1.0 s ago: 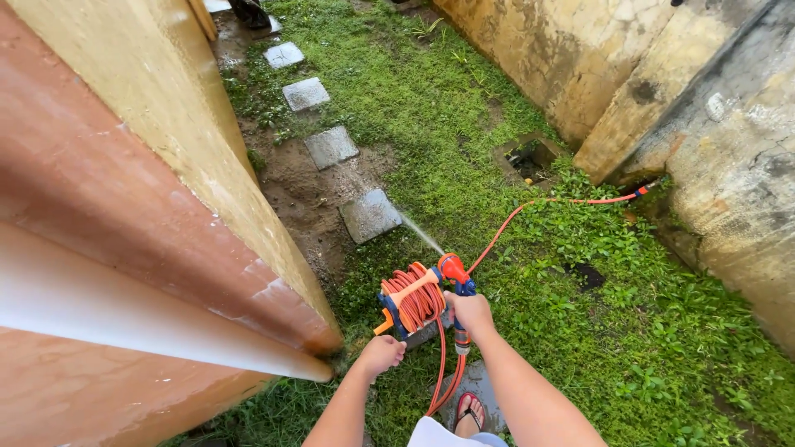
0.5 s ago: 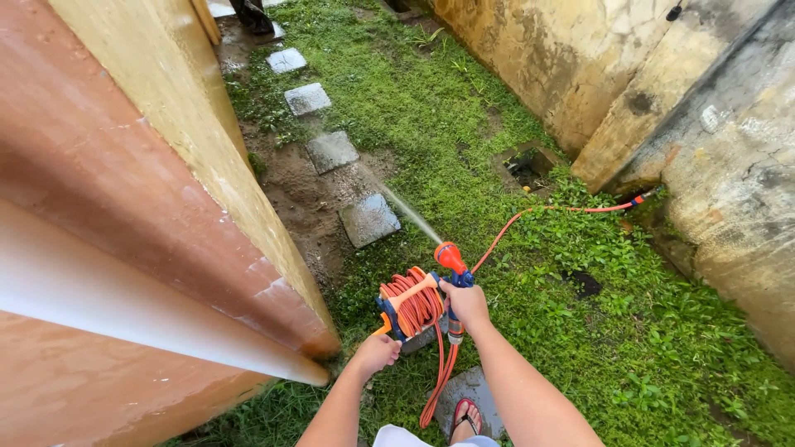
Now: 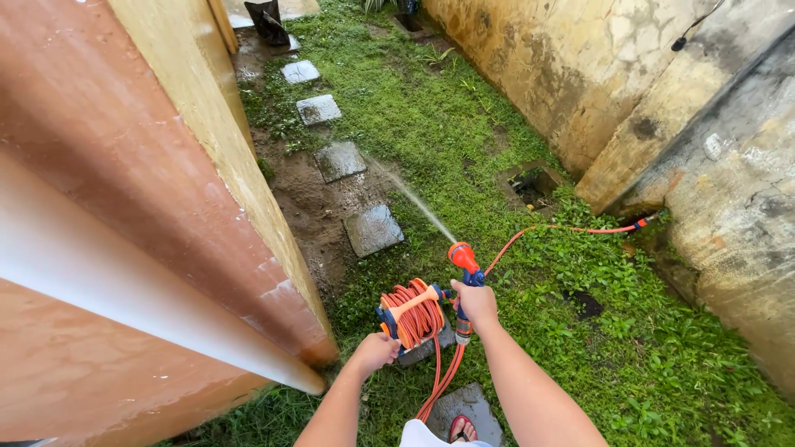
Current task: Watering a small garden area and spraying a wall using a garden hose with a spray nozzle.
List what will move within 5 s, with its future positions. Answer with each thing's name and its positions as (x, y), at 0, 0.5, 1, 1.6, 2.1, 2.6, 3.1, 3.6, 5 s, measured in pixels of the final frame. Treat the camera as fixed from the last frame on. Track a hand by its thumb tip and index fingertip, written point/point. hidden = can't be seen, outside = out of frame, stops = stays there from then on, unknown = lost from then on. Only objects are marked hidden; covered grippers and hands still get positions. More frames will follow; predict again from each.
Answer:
orange and blue hose spray nozzle: (470, 269) (462, 257) (482, 237) (488, 230) (488, 218) (486, 213) (481, 208) (475, 206) (471, 195)
left hand: (398, 342)/(399, 350) (396, 343)/(399, 351) (377, 326)/(396, 351) (405, 304)/(417, 333) (469, 269)/(459, 267) (460, 256)/(454, 243) (456, 248)/(455, 232) (453, 245)/(451, 230) (450, 240)/(446, 221)
right hand: (453, 283)/(455, 300) (445, 271)/(447, 289) (463, 246)/(459, 270) (467, 239)/(462, 261) (463, 230)/(458, 252) (458, 220)/(454, 241) (453, 215)/(451, 236) (446, 214)/(447, 233) (443, 205)/(444, 223)

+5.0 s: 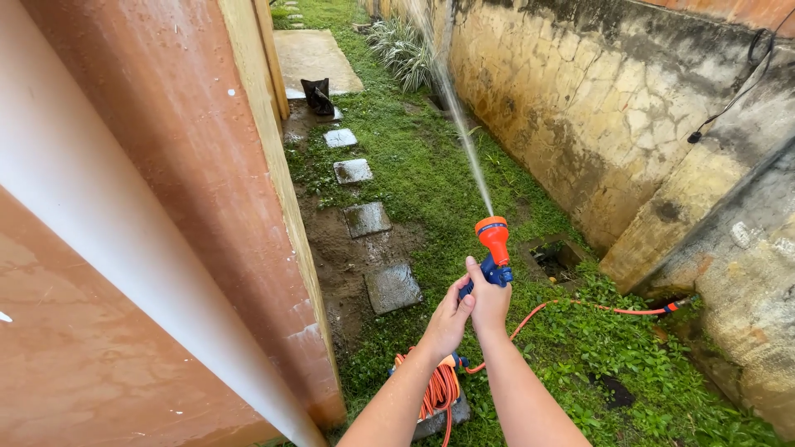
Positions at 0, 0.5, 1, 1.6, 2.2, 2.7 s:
orange and blue hose spray nozzle: (494, 253) (490, 271) (466, 333) outside outside (457, 444)
left hand: (473, 292)/(470, 276) (473, 326)/(471, 303) (457, 360)/(455, 373) outside outside (454, 434)/outside
right hand: (468, 261)/(468, 278) (472, 277)/(468, 299) (449, 336)/(440, 364) (470, 397)/(486, 404) (493, 388)/(505, 399) (520, 392)/(527, 412)

